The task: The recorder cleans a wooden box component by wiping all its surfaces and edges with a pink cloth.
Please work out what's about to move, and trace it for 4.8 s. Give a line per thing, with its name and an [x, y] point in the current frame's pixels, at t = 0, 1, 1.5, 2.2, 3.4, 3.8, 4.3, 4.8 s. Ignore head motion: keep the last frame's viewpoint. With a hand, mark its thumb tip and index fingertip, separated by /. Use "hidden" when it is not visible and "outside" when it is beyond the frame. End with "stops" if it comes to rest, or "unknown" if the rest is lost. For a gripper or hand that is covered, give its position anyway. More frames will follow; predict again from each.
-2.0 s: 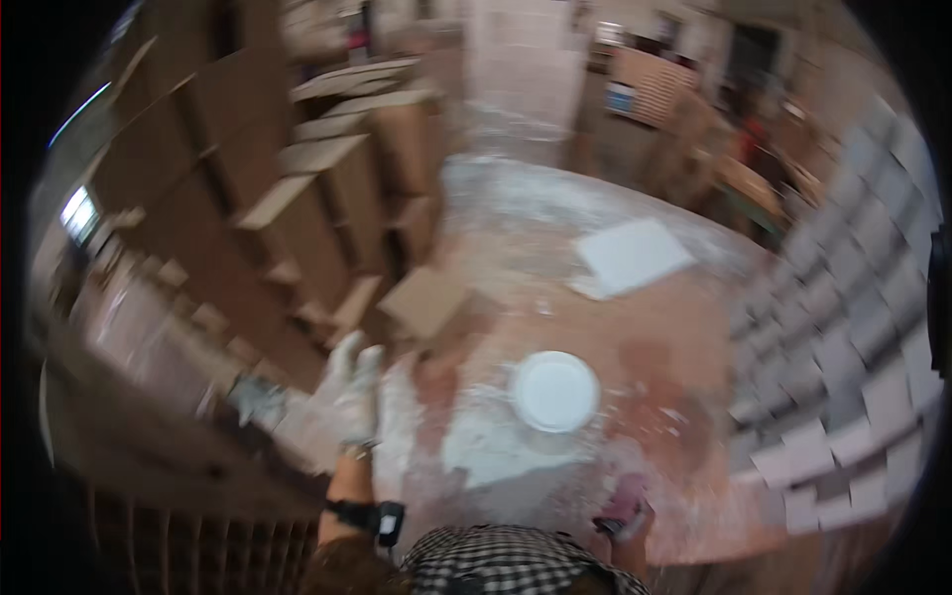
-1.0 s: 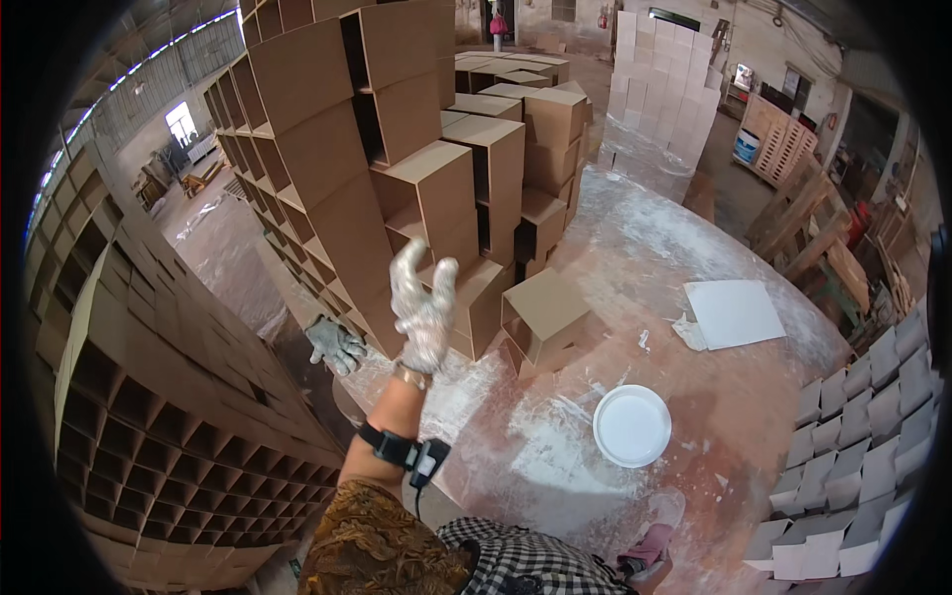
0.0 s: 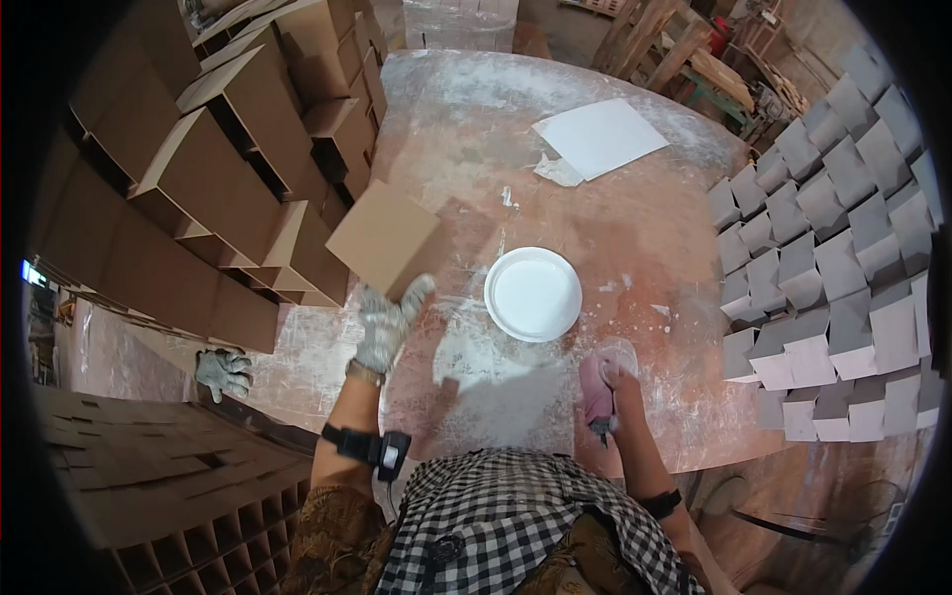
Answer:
brown wooden box: [385, 241] [460, 387] [476, 399] [476, 402] [469, 406] [473, 401] [466, 399] [467, 394]
pink cloth: [597, 390] [582, 321] [570, 366] [519, 372] [488, 368] [508, 390] [473, 364] [500, 413]
left hand: [423, 284]/[410, 267] [443, 401]/[454, 384] [449, 408]/[466, 396] [455, 405]/[469, 395] [459, 405]/[471, 390] [453, 406]/[466, 393] [454, 404]/[466, 388] [443, 395]/[459, 376]
right hand: [604, 368]/[597, 357] [580, 308]/[575, 299] [574, 350]/[560, 335] [529, 378]/[524, 359] [491, 372]/[493, 354] [516, 397]/[512, 377] [471, 370]/[473, 358] [520, 428]/[493, 420]

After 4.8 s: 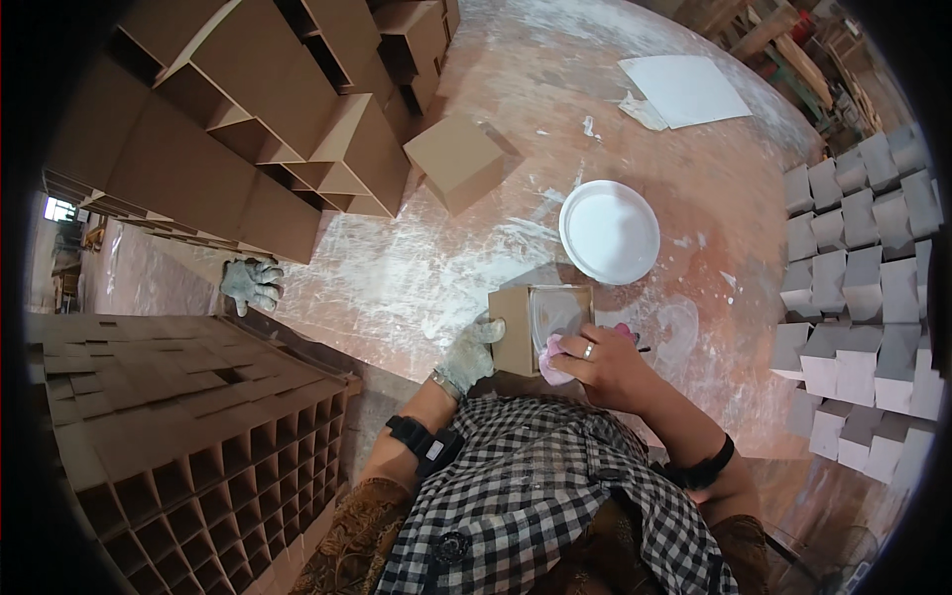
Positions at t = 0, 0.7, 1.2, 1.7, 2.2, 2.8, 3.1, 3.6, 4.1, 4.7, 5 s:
brown wooden box: [538, 329] [540, 327] [538, 326] [537, 328] [524, 329] [524, 346] [524, 348] [520, 349] [517, 345] [519, 334] [523, 326]
pink cloth: [564, 356] [574, 313] [551, 293] [559, 334] [582, 334] [554, 336] [574, 330] [538, 320] [532, 306] [556, 353] [547, 297]
left hand: [501, 325]/[518, 308] [517, 322]/[533, 311] [513, 321]/[531, 304] [506, 342]/[515, 322] [496, 322]/[505, 308] [491, 326]/[510, 314] [487, 330]/[504, 316] [490, 327]/[507, 315] [487, 324]/[508, 312] [480, 314]/[506, 303] [493, 301]/[516, 294]
right hand: [581, 376]/[556, 363] [575, 301]/[586, 285] [552, 303]/[553, 285] [569, 352]/[561, 327] [584, 324]/[586, 305] [562, 352]/[553, 326] [572, 327]/[575, 315] [545, 335]/[540, 314] [536, 322]/[529, 296] [576, 366]/[548, 350] [562, 318]/[547, 286]

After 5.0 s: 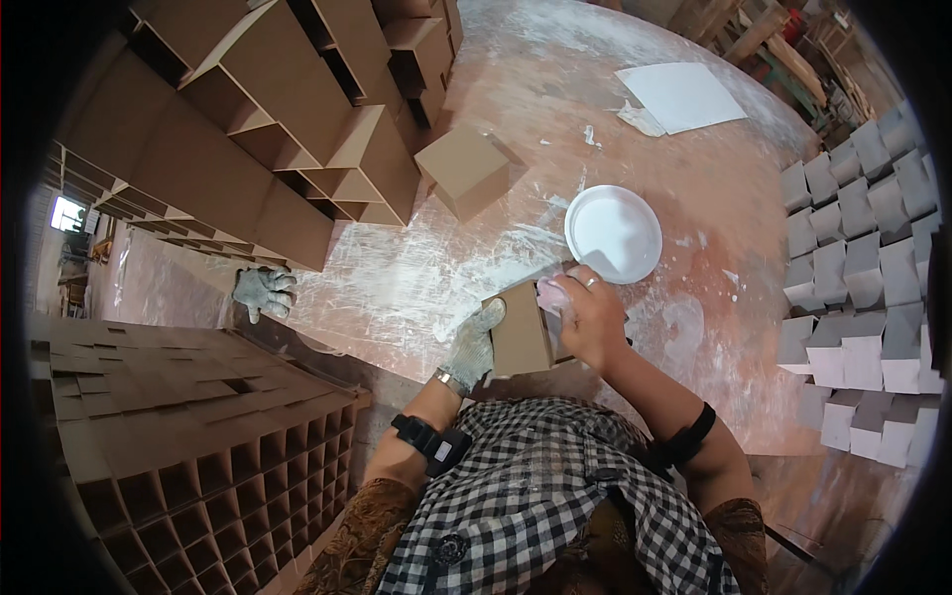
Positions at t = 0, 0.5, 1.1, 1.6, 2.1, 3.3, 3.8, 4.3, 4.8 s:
brown wooden box: [530, 327] [529, 329] [518, 326] [530, 347] [531, 345] [534, 344] [534, 341] [523, 340] [518, 338]
pink cloth: [552, 296] [546, 353] [572, 339] [562, 322] [546, 348] [557, 304] [571, 327] [534, 300] [541, 361]
left hand: [500, 304]/[522, 298] [490, 299]/[509, 295] [493, 340]/[502, 315] [502, 330]/[520, 318] [490, 332]/[506, 321] [510, 325]/[524, 313] [502, 321]/[519, 311] [498, 315]/[518, 305] [480, 316]/[494, 307]
right hand: [567, 316]/[551, 285] [561, 370]/[545, 351] [572, 333]/[572, 306] [557, 309]/[561, 294] [568, 369]/[543, 355] [556, 315]/[561, 292] [580, 341]/[575, 318] [541, 312]/[536, 302] [553, 383]/[538, 366]

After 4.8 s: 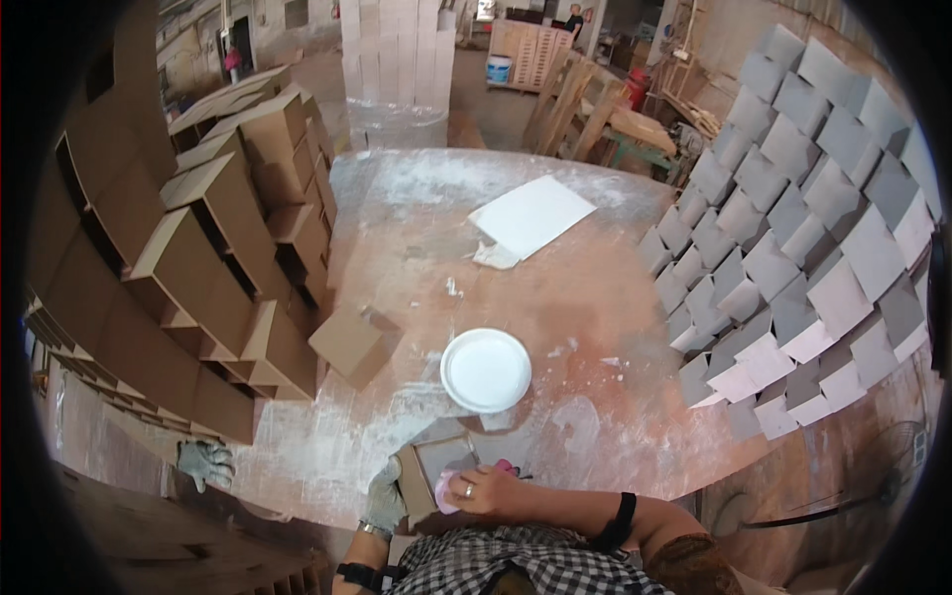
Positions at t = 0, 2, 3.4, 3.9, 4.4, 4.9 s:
pink cloth: [454, 489] [452, 464] [450, 461] [450, 452] [483, 441] [500, 388]
left hand: [397, 464]/[408, 455] [399, 453]/[412, 444] [403, 447]/[419, 437] [403, 463]/[417, 451] [405, 471]/[419, 463] [410, 473]/[424, 468]
right hand: [470, 504]/[452, 494] [473, 479]/[448, 465] [472, 467]/[448, 458] [468, 462]/[447, 441] [482, 435]/[474, 422] [500, 391]/[503, 385]

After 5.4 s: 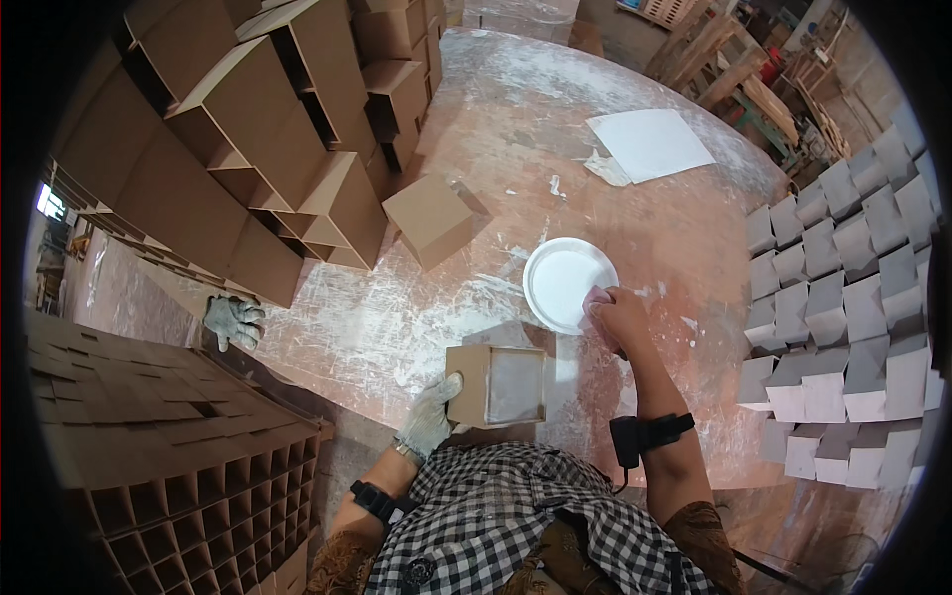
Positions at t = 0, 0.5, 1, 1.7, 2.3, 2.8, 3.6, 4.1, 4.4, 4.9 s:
brown wooden box: [495, 385] [507, 375] [504, 373] [504, 369] [516, 373] [513, 373] [526, 372] stops
pink cloth: [598, 309] [562, 353] [529, 356] [520, 344] [570, 349] [532, 358] [573, 383] [575, 368] [561, 333] [558, 324]
left hand: [455, 375]/[469, 371] [462, 367]/[481, 360] [474, 369]/[491, 363] [475, 365]/[490, 358] [487, 370]/[503, 364] [483, 370]/[500, 363] [492, 362]/[507, 356] [499, 364]/[511, 357] stops
right hand: [596, 302]/[598, 303] [566, 356]/[555, 343] [529, 342]/[522, 328] [523, 351]/[526, 327] [568, 350]/[578, 345] [538, 373]/[528, 349] [572, 387]/[578, 382] [577, 370]/[576, 360] [566, 339]/[562, 316] [563, 333]/[564, 310]

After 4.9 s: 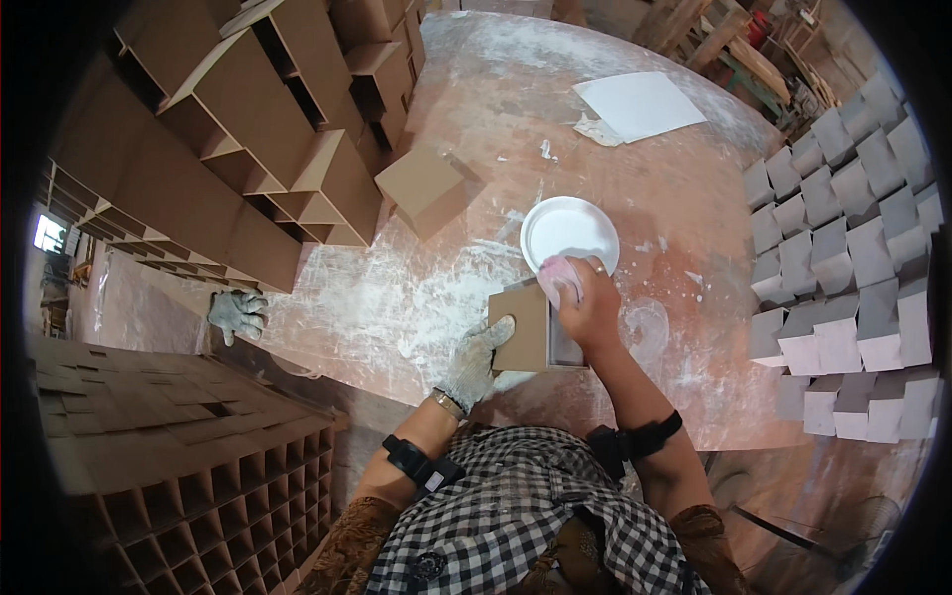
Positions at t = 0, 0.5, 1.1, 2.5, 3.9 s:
brown wooden box: [534, 327] [526, 334] [529, 335] [539, 335] [510, 338]
pink cloth: [558, 280] [550, 297] [610, 355] [602, 371] [622, 350]
left hand: [505, 321]/[520, 316] [498, 325]/[512, 320] [488, 327]/[502, 323] [499, 329]/[516, 326] [506, 362]/[512, 336]
right hand: [564, 289]/[563, 265] [551, 303]/[557, 280] [619, 339]/[622, 327] [602, 375]/[602, 358] [634, 329]/[619, 324]

